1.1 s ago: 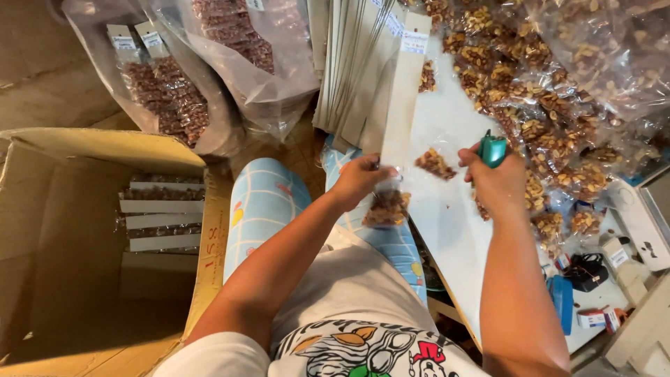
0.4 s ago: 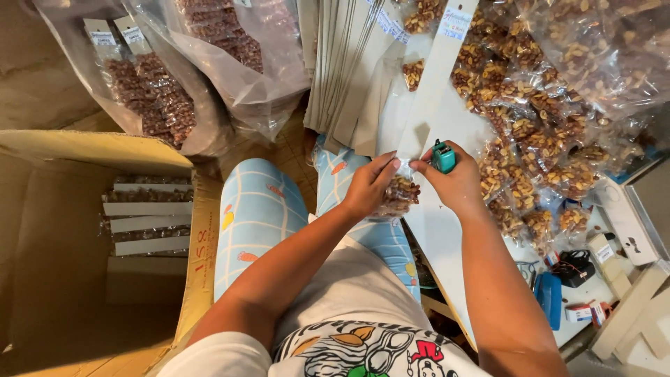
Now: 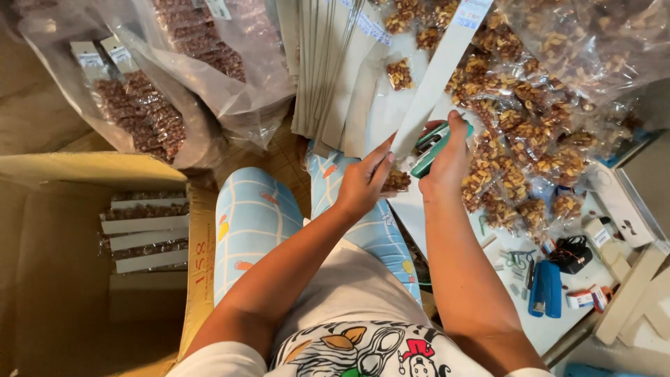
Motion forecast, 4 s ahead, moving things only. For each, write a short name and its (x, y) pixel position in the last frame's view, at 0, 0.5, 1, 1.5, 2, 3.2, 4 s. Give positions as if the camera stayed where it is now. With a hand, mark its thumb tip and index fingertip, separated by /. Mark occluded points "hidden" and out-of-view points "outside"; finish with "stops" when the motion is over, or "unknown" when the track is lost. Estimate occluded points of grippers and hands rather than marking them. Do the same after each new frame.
green stapler: (433, 150) (443, 146) (435, 136) (447, 141) (469, 173) (437, 138) (430, 155)
long cardboard strip with label and attached snack packets: (435, 84) (457, 80) (447, 77) (429, 95) (377, 128) (436, 99) (399, 121)
small clear packet of nut snack: (396, 180) (401, 174) (399, 171) (402, 194) (372, 195) hidden hidden
small clear packet of nut snack: hidden hidden hidden hidden (431, 174) (405, 190) hidden
left hand: (389, 158)/(395, 137) (392, 160)/(401, 133) (389, 158)/(397, 130) (392, 177)/(394, 159) (374, 171)/(364, 169) (395, 173)/(399, 148) (380, 153)/(388, 146)
right hand: (458, 115)/(431, 129) (476, 112)/(441, 119) (458, 99)/(441, 104) (455, 120)/(443, 129) (446, 177)/(456, 179) (454, 113)/(439, 131) (407, 166)/(413, 162)

